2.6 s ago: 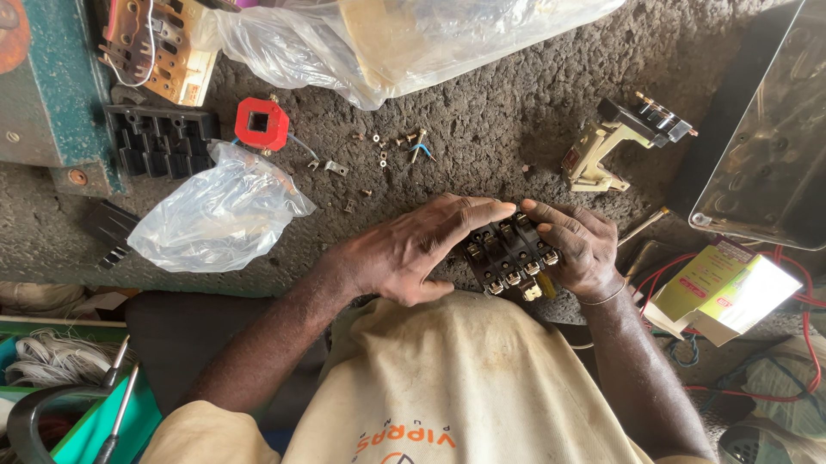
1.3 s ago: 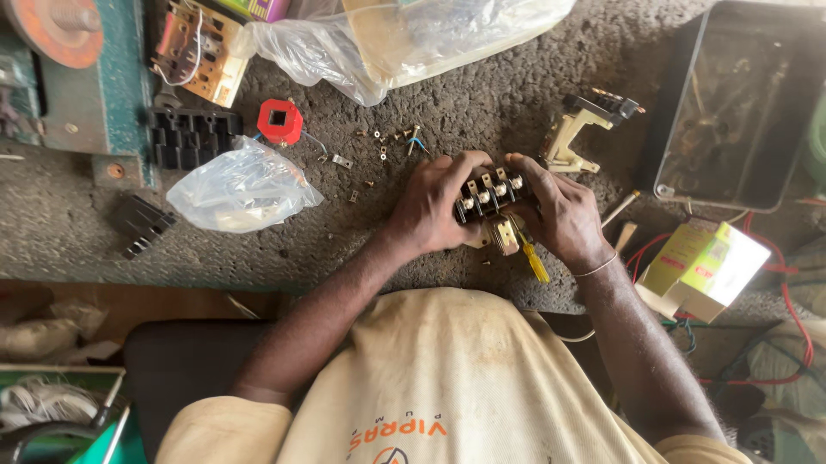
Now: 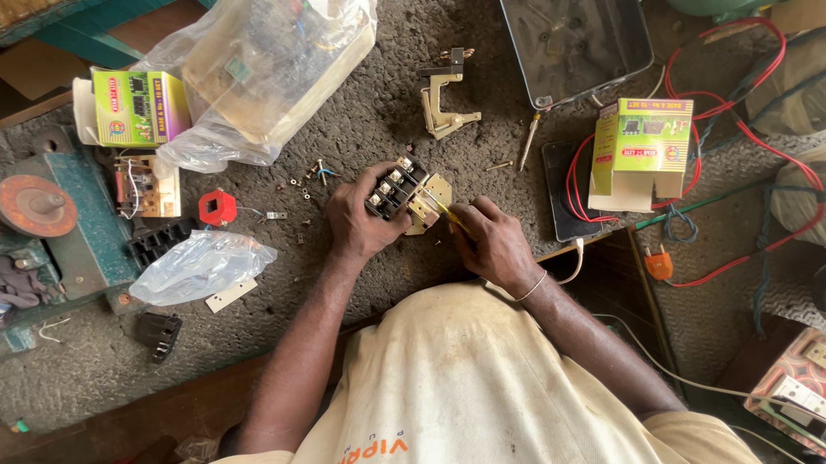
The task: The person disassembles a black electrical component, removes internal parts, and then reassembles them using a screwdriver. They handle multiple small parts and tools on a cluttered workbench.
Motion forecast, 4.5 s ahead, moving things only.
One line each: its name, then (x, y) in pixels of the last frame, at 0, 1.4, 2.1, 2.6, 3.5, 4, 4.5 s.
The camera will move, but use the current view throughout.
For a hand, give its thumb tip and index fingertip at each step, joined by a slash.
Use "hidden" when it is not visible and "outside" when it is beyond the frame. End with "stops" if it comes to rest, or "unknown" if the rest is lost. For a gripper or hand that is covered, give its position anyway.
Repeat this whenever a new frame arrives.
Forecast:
black contactor block with brass base plate: (405, 196) (404, 200) (407, 199) (431, 216) (436, 227) (437, 226) (418, 211)
yellow-handled screwdriver: (448, 214) (473, 193) (466, 225) (491, 246) (485, 243) (484, 238) (481, 237)
tiny metal nut: hidden hidden (397, 175) (397, 175) hidden hidden (413, 180)
left hand: (413, 199)/(392, 169) (405, 215)/(391, 175) (376, 175)/(385, 170) (400, 207)/(411, 193) (378, 160)/(377, 160) (392, 164)/(386, 174) (403, 177)/(394, 175)
right hand: (453, 228)/(451, 208) (444, 198)/(458, 183) (419, 223)/(442, 195) (460, 232)/(475, 210) (457, 231)/(466, 209) (447, 229)/(465, 207) (446, 228)/(458, 202)

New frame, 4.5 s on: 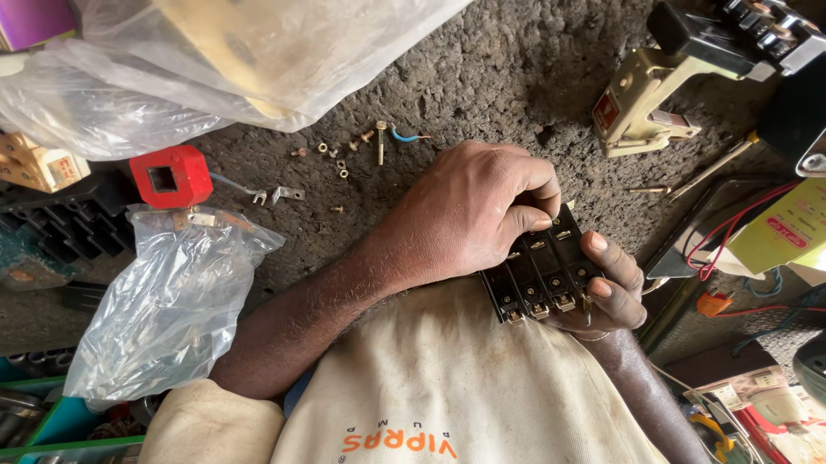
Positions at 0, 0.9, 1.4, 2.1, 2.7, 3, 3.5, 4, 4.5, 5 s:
black contactor block with brass base plate: (537, 268) (536, 263) (534, 261) (531, 258) (528, 256) (529, 257) (541, 245) (525, 225) (527, 214) (528, 210)
yellow-handled screwdriver: (586, 302) (586, 299) (585, 297) (586, 301) (585, 297) (584, 298) (649, 285) (594, 286) (577, 268) (570, 260)
left hand: (547, 222)/(535, 215) (475, 342)/(543, 215) (467, 328)/(531, 219) (498, 258)/(529, 212) (499, 260)/(526, 207) (505, 255)/(526, 210) (537, 259)/(536, 187) (515, 246)/(525, 174) (507, 243)/(528, 169) (501, 245)/(526, 168)
right hand: (547, 271)/(600, 276) (525, 277)/(597, 272) (524, 267)/(592, 264) (517, 280)/(599, 271) (510, 278)/(591, 266) (510, 280)/(590, 266) (611, 300)/(660, 253) (584, 291)/(603, 272) (568, 279)/(585, 256) (564, 272)/(581, 252)

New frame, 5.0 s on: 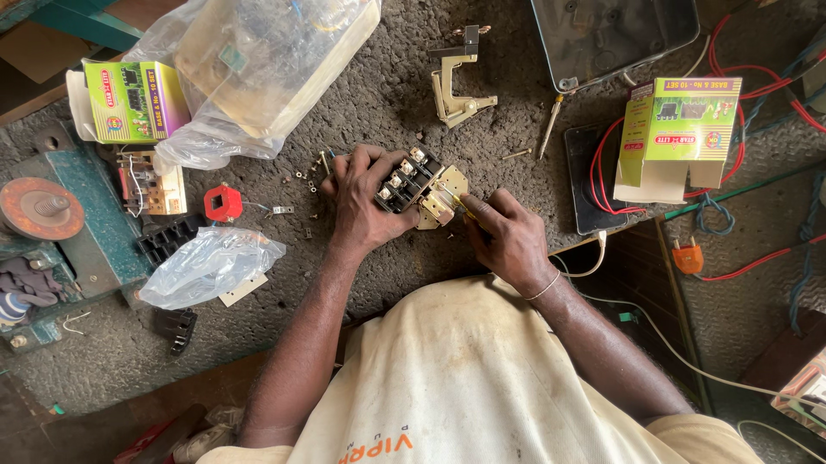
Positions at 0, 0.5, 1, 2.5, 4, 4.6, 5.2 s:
black contactor block with brass base plate: (419, 186) (406, 195) (406, 197) (403, 192) stops
yellow-handled screwdriver: (465, 209) (454, 205) (453, 198) (456, 203) (460, 188) stops
left hand: (418, 216)/(400, 159) (408, 210)/(387, 170) (405, 217)/(382, 177) (404, 217)/(381, 172) (406, 214)/(379, 175) (409, 214)/(384, 174) (406, 212)/(383, 169)
right hand: (469, 221)/(466, 199) (457, 221)/(456, 196) (460, 206)/(467, 194) (458, 201)/(464, 190) (470, 194)/(475, 183) (469, 201)/(469, 182) (463, 196)/(477, 183)

